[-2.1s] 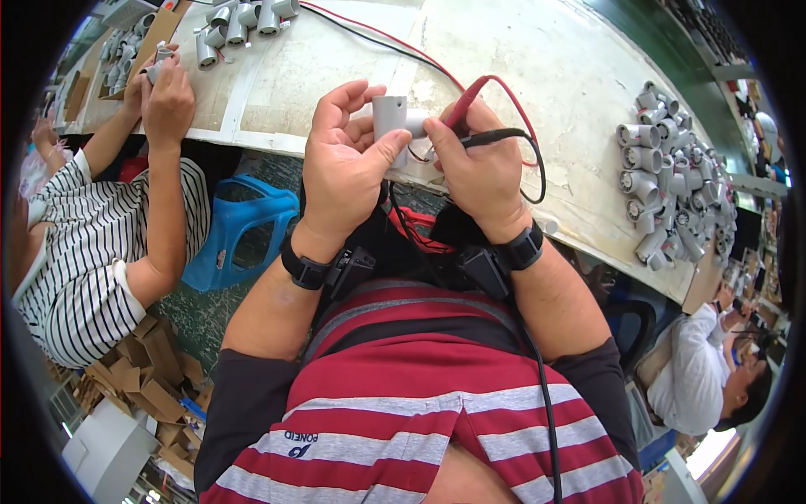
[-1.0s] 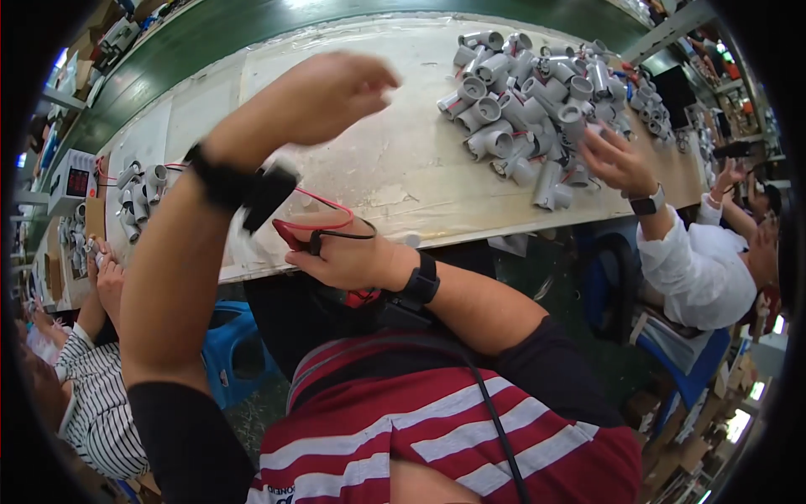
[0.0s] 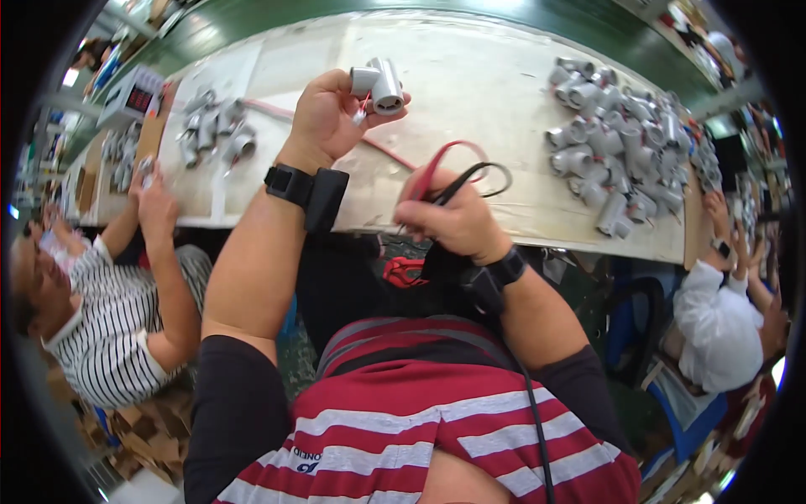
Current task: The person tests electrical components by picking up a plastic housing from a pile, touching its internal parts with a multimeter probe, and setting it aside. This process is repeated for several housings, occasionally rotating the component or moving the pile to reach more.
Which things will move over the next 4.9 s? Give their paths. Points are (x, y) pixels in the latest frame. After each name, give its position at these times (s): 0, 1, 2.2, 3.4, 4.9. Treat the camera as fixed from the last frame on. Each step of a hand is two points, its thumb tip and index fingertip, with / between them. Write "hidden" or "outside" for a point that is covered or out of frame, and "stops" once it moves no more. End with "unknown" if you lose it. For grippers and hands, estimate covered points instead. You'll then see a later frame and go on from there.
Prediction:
red and black test probes: (428, 195) (407, 159) (402, 158) (396, 163) (406, 184)
grey T-shaped plastic housing: (379, 86) (332, 180) (345, 204) (331, 208) hidden
left hand: (360, 78)/(381, 79) (364, 189)/(327, 156) (363, 223)/(357, 183) (349, 229)/(351, 186) (469, 99)/(483, 70)
right hand: (395, 217)/(400, 215) (375, 160)/(383, 163) (367, 164)/(379, 163) (364, 165)/(376, 165) (392, 209)/(399, 200)

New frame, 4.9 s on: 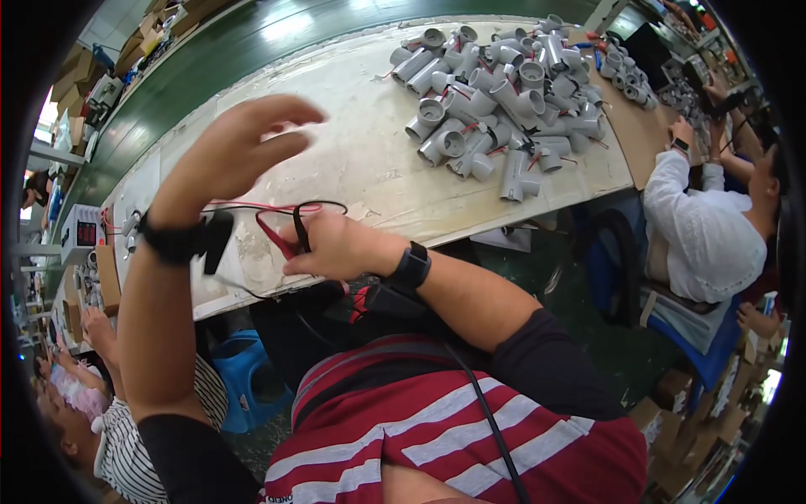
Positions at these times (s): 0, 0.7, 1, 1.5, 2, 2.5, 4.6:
red and black test probes: (293, 239) (318, 227) (305, 206) (273, 221) (263, 230) (255, 230) hidden
grey T-shaped plastic housing: (424, 120) (282, 140) (255, 270) (257, 293) (253, 296) (268, 294) (270, 303)
left hand: (303, 144)/(312, 106) (290, 161)/(289, 130) (266, 277)/(250, 252) (244, 283)/(258, 278) (252, 286)/(262, 284) (268, 296)/(268, 282) (277, 301)/(255, 277)
right hand: (288, 267)/(296, 255) (318, 268)/(320, 262) (283, 214)/(288, 210) (250, 228)/(257, 224) (248, 248)/(258, 242) (245, 250)/(255, 244) unknown

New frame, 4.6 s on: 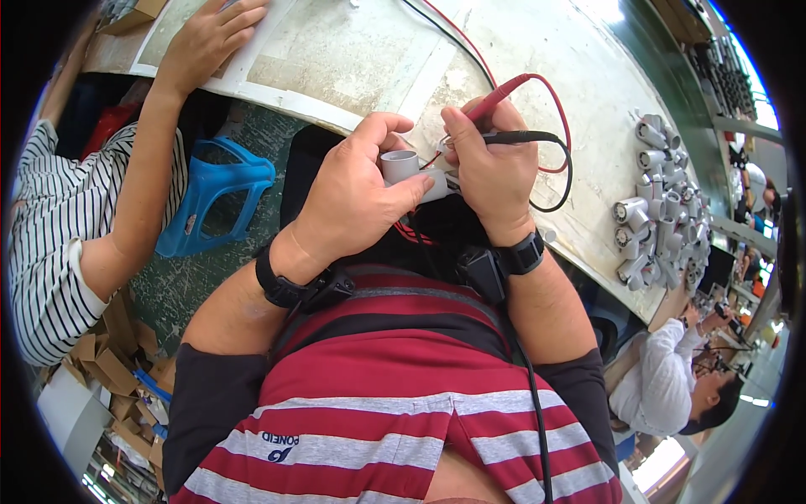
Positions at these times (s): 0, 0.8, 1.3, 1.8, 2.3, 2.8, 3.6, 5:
red and black test probes: hidden (487, 131) (524, 143) (496, 160) (547, 204) (586, 194) (561, 212) (555, 208)
grey T-shaped plastic housing: (413, 176) (422, 171) (360, 89) (304, 40) (250, 1) stops
left hand: (424, 182)/(413, 130) (429, 181)/(413, 125) (363, 81)/(341, 46) (612, 89)/(629, 75) (634, 122)/(649, 100) (634, 75)/(639, 22) (425, 308)/(414, 294) (453, 343)/(436, 294)

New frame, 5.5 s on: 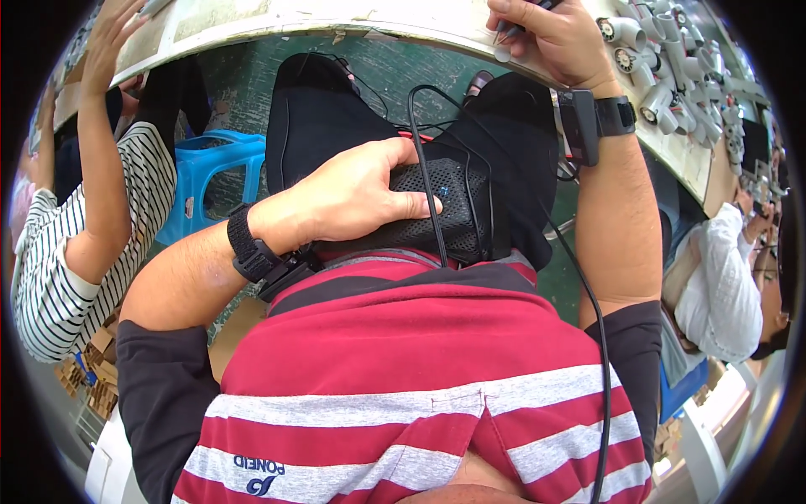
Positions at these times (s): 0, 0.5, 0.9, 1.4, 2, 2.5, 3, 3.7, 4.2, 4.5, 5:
red and black test probes: (514, 25) (516, 0) (489, 14) (434, 0) outside outside outside outside outside stops
left hand: (433, 204)/(420, 176) (402, 170)/(390, 170) outside outside unknown
right hand: outside (475, 5)/(482, 9) (463, 18)/(480, 16) (431, 23)/(450, 19) (432, 18)/(445, 7) outside outside outside outside outside outside

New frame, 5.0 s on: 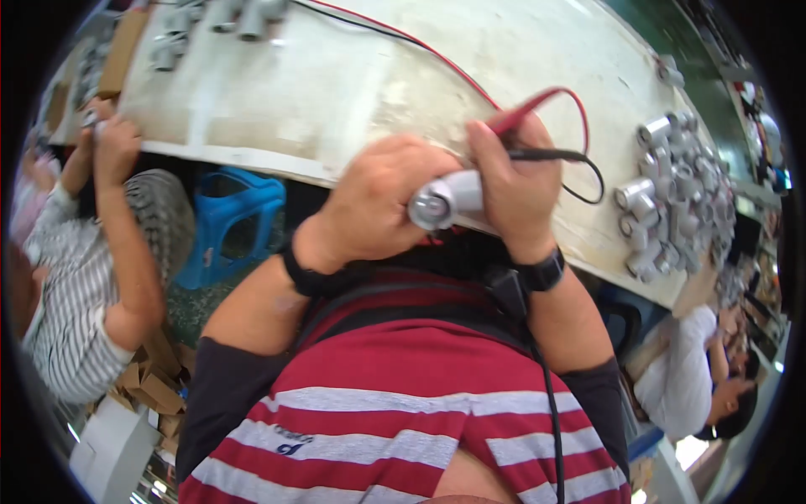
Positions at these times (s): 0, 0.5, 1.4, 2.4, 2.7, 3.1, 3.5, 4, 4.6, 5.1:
red and black test probes: (510, 139) (532, 146) (490, 191) (519, 147) (488, 130) (478, 123) (478, 120) (479, 135) (474, 129) (489, 138)
grey T-shaped plastic housing: (443, 199) (226, 78) hidden (199, 55) stops
grey T-shaped plastic housing: (670, 72) (670, 72) (651, 64) (379, 155) (389, 164) (394, 171) (391, 194) (392, 203) (385, 195) (372, 151)
left hand: (444, 203)/(461, 173) (235, 64)/(222, 82) (653, 75)/(645, 49) (411, 182)/(401, 106) (420, 192)/(416, 118) (423, 200)/(420, 127) (402, 211)/(416, 153) (403, 209)/(424, 162) (403, 204)/(422, 152) (386, 173)/(380, 117)
right hand: (476, 127)/(487, 128) (495, 144)/(500, 151) (497, 227)/(490, 205) (501, 128)/(498, 125) (451, 113)/(456, 115) (436, 112)/(446, 116) (438, 110)/(448, 119) (436, 123)/(450, 126) (437, 117)/(449, 120) (454, 119)/(459, 123)

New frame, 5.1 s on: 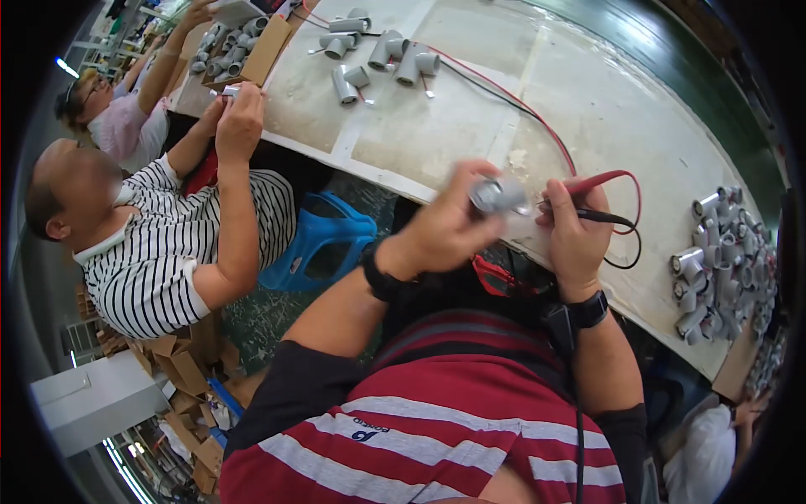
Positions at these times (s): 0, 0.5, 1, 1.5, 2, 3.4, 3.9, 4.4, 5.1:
red and black test probes: (577, 202) (579, 217) (613, 280) (614, 281) (634, 262) (602, 201) (593, 203) (592, 211) (597, 215)
grey T-shaped plastic housing: (497, 195) (434, 132) (384, 90) stops
grey T-shaped plastic housing: hidden (743, 210) (736, 203) (703, 173) (539, 189) (567, 217) (567, 235) (556, 236) (543, 247)
left hand: (499, 217)/(502, 172) (500, 71)/(493, 43) (686, 216)/(707, 210) (688, 205)/(683, 154) (510, 190)/(530, 184) (531, 236)/(559, 214) (540, 255)/(554, 207) (530, 261)/(561, 221) (543, 262)/(566, 224)
right hand: (553, 183)/(556, 187) (564, 229)/(574, 224) (592, 291)/(602, 286) (591, 295)/(603, 291) (623, 252)/(623, 251) (578, 186)/(578, 185) (567, 188)/(572, 194) (563, 199)/(572, 199) (574, 203)/(579, 205)

